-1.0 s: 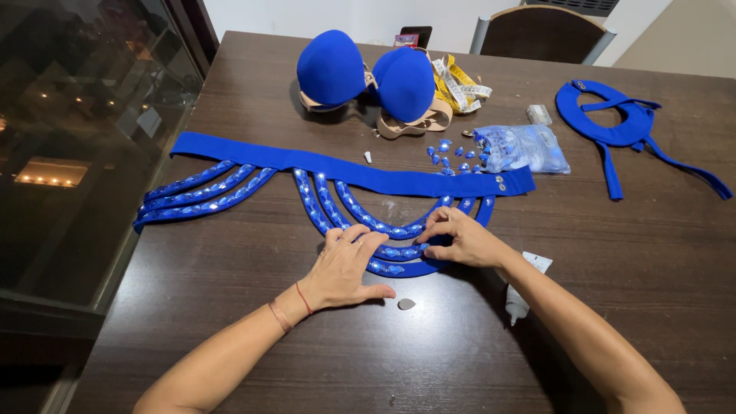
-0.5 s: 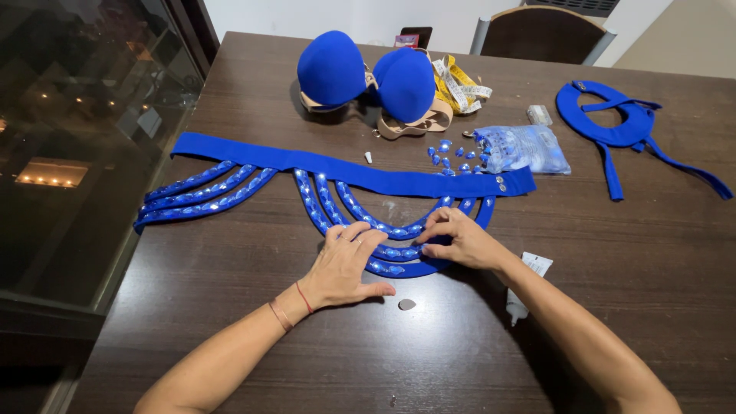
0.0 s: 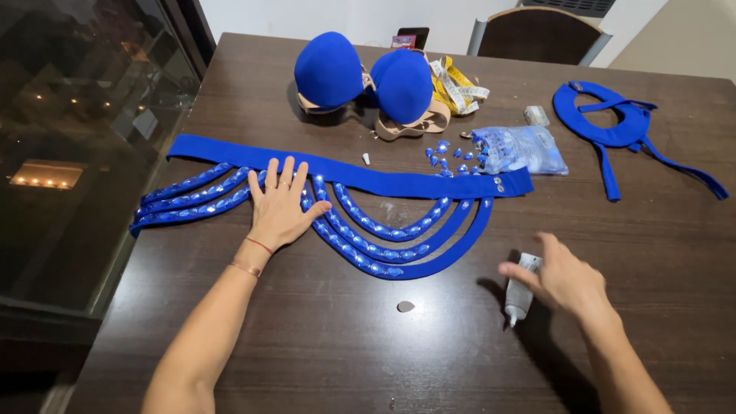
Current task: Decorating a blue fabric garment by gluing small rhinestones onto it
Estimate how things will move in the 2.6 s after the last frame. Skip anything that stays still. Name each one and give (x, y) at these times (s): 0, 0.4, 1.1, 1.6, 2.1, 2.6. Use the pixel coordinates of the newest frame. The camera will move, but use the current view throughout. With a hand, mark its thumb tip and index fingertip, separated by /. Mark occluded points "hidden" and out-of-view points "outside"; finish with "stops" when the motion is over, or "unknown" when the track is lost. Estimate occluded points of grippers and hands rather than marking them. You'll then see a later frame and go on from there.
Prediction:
blue fabric belt with rhinestone loops: (339, 174) (343, 177) (327, 193) (320, 187) stops
B-7000 glue tube: (521, 287) (521, 287) (525, 264) (534, 251) (548, 256) (518, 253)
small teardrop rhinestone: hidden hidden (473, 178) (473, 178) (467, 185) (459, 195)
left hand: (328, 203)/(303, 164) (363, 192)/(346, 159) (357, 221)/(340, 184) (445, 180)/(438, 172) (470, 172)/(476, 176) (454, 197)/(461, 200)
right hand: (500, 264)/(538, 237) (485, 286)/(539, 243) (520, 265)/(542, 241) (531, 249)/(520, 234) (538, 256)/(541, 248) (521, 251)/(518, 230)

